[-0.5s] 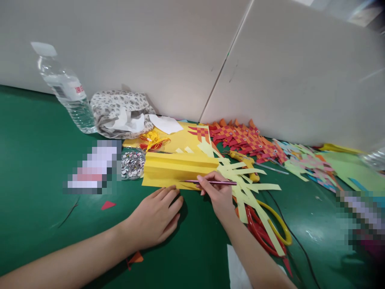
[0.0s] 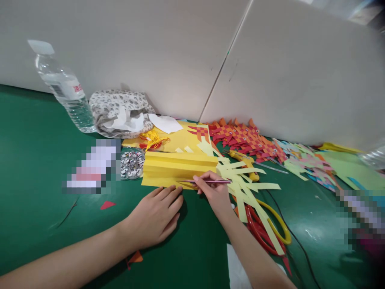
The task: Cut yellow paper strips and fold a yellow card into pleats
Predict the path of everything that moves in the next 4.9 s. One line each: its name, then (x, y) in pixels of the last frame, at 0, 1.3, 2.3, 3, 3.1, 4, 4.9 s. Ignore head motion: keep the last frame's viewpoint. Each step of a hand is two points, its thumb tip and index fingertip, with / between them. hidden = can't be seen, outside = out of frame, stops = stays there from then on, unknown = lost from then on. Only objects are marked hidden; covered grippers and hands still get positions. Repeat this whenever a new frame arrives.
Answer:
dark red striped pencil: (205, 181) (217, 181) (218, 176) (205, 179) (205, 179) (208, 180) (215, 179)
right hand: (194, 176)/(198, 183) (208, 175)/(213, 183) (205, 173)/(209, 178) (196, 175)/(200, 181) (196, 175)/(201, 181) (197, 176)/(202, 183) (206, 174)/(212, 181)

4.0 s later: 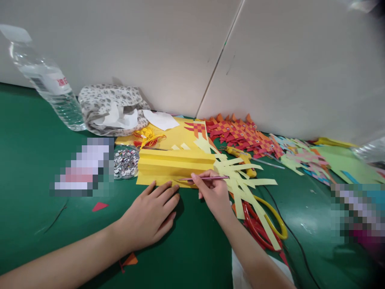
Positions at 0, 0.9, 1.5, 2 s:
dark red striped pencil: (204, 178) (211, 177) (220, 176) (206, 178)
right hand: (193, 175)/(198, 181) (202, 171)/(208, 179) (211, 170)/(216, 179) (196, 175)/(199, 180)

